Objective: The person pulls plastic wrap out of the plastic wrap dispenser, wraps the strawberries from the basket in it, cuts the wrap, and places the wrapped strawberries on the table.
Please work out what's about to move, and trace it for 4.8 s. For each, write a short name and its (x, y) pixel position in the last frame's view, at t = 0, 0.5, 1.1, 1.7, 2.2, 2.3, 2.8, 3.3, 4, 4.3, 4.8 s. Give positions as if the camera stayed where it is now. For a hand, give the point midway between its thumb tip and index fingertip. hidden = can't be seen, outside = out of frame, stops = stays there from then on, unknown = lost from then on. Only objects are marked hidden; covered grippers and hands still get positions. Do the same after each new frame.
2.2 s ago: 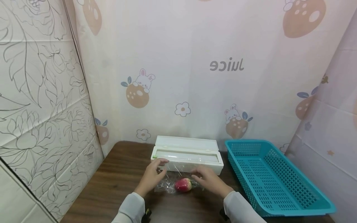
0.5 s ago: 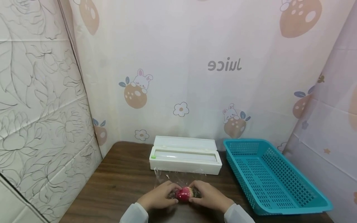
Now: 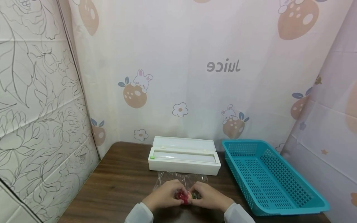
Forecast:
red strawberry: (185, 196) (184, 198) (184, 196) (185, 196) (186, 196) (185, 196) (185, 196) (185, 196) (186, 193) (186, 190) (185, 187)
clear plastic wrap sheet: (182, 188) (182, 188) (181, 189) (185, 192) (186, 193) (185, 194) (185, 195) (185, 195) (186, 192) (186, 190) (185, 186)
left hand: (190, 200) (190, 200) (191, 197) (190, 194) (189, 193) (188, 194) (187, 194) (186, 197) (188, 192) (189, 192) (189, 187)
right hand: (194, 199) (194, 199) (192, 194) (192, 198) (191, 197) (191, 197) (191, 198) (191, 197) (192, 192) (193, 190) (191, 184)

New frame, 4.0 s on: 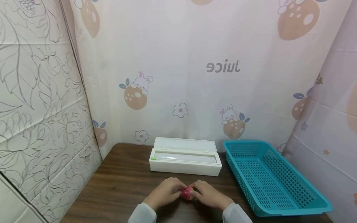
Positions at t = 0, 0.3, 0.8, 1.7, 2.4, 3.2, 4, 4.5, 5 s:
red strawberry: (187, 193) (187, 191) (186, 188) (186, 187) (187, 188) (188, 189) (187, 179) (183, 169) (187, 168)
clear plastic wrap sheet: (187, 193) (187, 190) (186, 187) (186, 187) (187, 188) (190, 189) (187, 179) (185, 169) (189, 168)
left hand: (190, 192) (191, 193) (190, 188) (190, 186) (189, 188) (194, 191) (193, 180) (189, 170) (193, 168)
right hand: (194, 193) (194, 190) (192, 184) (194, 189) (193, 192) (194, 193) (200, 181) (205, 177) (203, 179)

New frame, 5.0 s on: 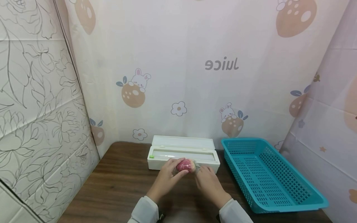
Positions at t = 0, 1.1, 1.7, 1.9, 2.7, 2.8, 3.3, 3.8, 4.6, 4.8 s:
right hand: (202, 177) (187, 175) (199, 167) (201, 163) (194, 163) (194, 164) (193, 165) (198, 163) (194, 166) (193, 167)

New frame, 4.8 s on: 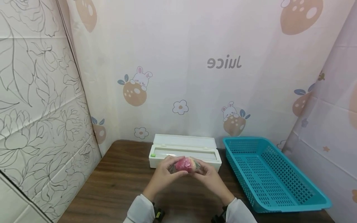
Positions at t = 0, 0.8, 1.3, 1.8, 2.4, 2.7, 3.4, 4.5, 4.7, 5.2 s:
red strawberry: (185, 165) (186, 163) (184, 162) (186, 165) (191, 160) (190, 159) (191, 159) (186, 161) stops
left hand: (192, 166) (193, 164) (189, 163) (190, 165) (183, 160) (187, 166) (185, 160) (190, 162) (190, 160) (187, 157)
right hand: (195, 166) (190, 171) (202, 161) (197, 162) (204, 158) (203, 157) (204, 157) (200, 160) stops

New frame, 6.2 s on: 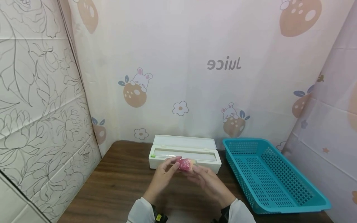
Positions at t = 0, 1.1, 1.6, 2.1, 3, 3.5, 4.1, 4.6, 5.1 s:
red strawberry: (186, 165) (184, 169) (184, 167) (185, 171) (184, 171) (184, 176) (184, 175) (185, 176) (183, 180)
clear plastic wrap sheet: (186, 165) (184, 169) (184, 167) (185, 171) (186, 171) (185, 176) (185, 175) (186, 176) (185, 180)
left hand: (186, 162) (187, 172) (191, 169) (190, 172) (187, 173) (184, 177) (186, 176) (187, 176) (184, 179)
right hand: (194, 167) (198, 166) (198, 164) (198, 165) (195, 169) (195, 177) (196, 174) (194, 177) (193, 180)

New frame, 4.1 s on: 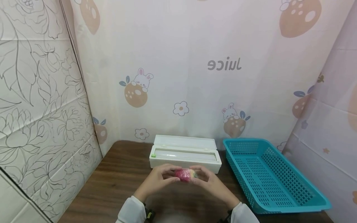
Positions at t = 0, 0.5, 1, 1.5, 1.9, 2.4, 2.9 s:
red strawberry: (185, 175) (186, 176) (184, 179) (185, 187) (185, 192) stops
clear plastic wrap sheet: (185, 175) (187, 176) (185, 179) (186, 187) (185, 192) stops
left hand: (186, 175) (187, 176) (184, 179) (186, 190) (186, 195) stops
right hand: (196, 174) (194, 176) (193, 180) (193, 189) (193, 196) (193, 196) (193, 192)

